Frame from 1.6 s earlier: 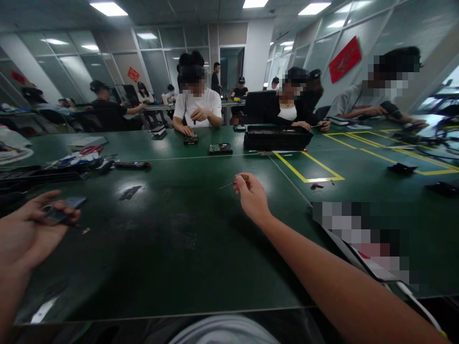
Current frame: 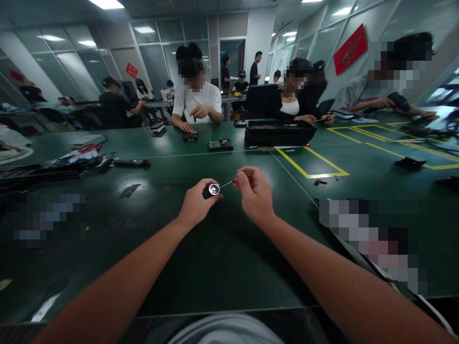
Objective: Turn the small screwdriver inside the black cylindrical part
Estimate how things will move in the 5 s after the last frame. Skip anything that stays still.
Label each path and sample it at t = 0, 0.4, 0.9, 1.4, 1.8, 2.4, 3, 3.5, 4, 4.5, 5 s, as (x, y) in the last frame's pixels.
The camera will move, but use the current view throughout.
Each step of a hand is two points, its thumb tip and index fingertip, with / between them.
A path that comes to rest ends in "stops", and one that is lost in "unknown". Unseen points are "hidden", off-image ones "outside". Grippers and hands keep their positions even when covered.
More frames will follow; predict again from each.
black cylindrical part with silver rim: (213, 190) (213, 192) (214, 194) (217, 196) (217, 196) (212, 193) (206, 189) (208, 193) (210, 195) (211, 196) (202, 187)
left hand: (221, 196)/(218, 185) (222, 198)/(220, 185) (221, 201)/(220, 185) (222, 201)/(225, 188) (221, 200)/(224, 187) (218, 197)/(220, 185) (212, 195)/(212, 182) (214, 197)/(215, 184) (217, 199)/(217, 186) (216, 201)/(218, 188) (209, 187)/(208, 180)
right hand: (239, 173)/(236, 174) (233, 174)/(236, 181) (235, 175)/(232, 184) (239, 176)/(235, 176) (242, 176)/(239, 176) (236, 176)/(233, 180) (232, 181)/(230, 175) (234, 178)/(233, 179) (247, 168)/(244, 174) (241, 173)/(238, 177) (239, 174)/(239, 171)

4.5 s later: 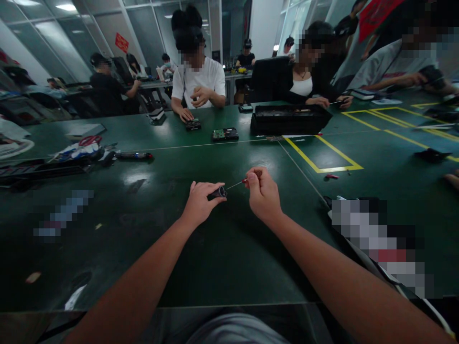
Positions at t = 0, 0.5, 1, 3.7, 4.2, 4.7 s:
small red-handled screwdriver: (243, 182) (246, 176) (249, 174) (245, 176) stops
black cylindrical part with silver rim: (217, 193) (208, 184) (230, 192) hidden hidden hidden
left hand: (223, 198)/(224, 185) (216, 185)/(214, 177) (237, 196)/(235, 190) unknown

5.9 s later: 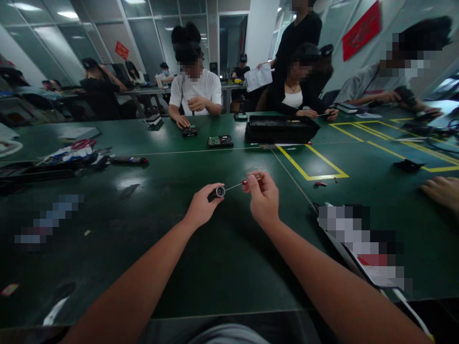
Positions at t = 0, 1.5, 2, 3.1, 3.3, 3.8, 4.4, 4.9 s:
small red-handled screwdriver: (242, 183) (237, 189) (236, 190) (236, 189) (237, 190) (235, 188) (243, 186) (240, 185)
right hand: (250, 176)/(247, 178) (241, 179)/(235, 184) (240, 182)/(235, 182) (241, 181)/(241, 179) (243, 178)/(239, 184) (242, 178)/(238, 184) (252, 174)/(250, 181) (246, 176)/(244, 181)

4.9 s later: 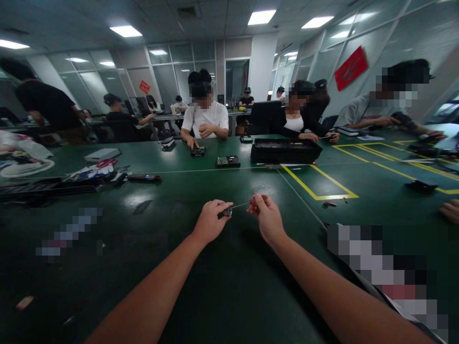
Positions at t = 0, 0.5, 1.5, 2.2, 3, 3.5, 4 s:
small red-handled screwdriver: (249, 203) (249, 203) (252, 202) (246, 206) (259, 200) hidden hidden
black cylindrical part with silver rim: (225, 212) (225, 212) (225, 211) (225, 212) (214, 203) (220, 209) (225, 216)
left hand: (228, 216)/(234, 204) (228, 217)/(234, 205) (228, 216)/(232, 203) (228, 217)/(234, 205) (221, 203)/(220, 198) (239, 229)/(240, 221) (234, 215)/(237, 212)

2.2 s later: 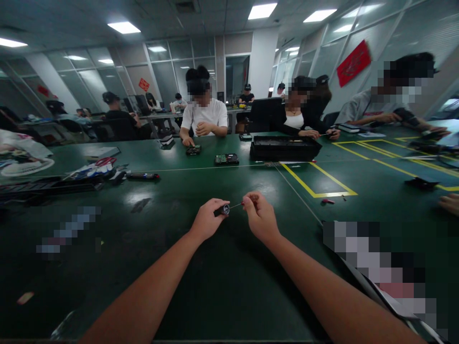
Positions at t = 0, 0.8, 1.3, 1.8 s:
small red-handled screwdriver: (242, 204) (255, 198) hidden hidden
black cylindrical part with silver rim: (222, 210) (211, 201) (217, 207) (222, 213)
left hand: (225, 215)/(231, 203) (218, 201)/(217, 195) (236, 227)/(237, 218) (230, 212)/(234, 210)

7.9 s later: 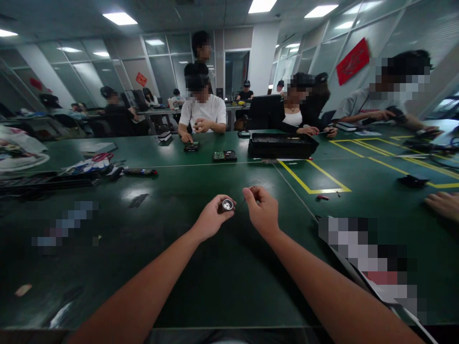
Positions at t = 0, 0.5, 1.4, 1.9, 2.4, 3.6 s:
left hand: (234, 214)/(232, 203) (229, 213)/(232, 200) (227, 211)/(229, 198) stops
right hand: (245, 189)/(246, 196) (256, 187)/(252, 191) (242, 193)/(240, 199) (251, 193)/(244, 192) (246, 192)/(241, 187) (249, 186)/(247, 192)

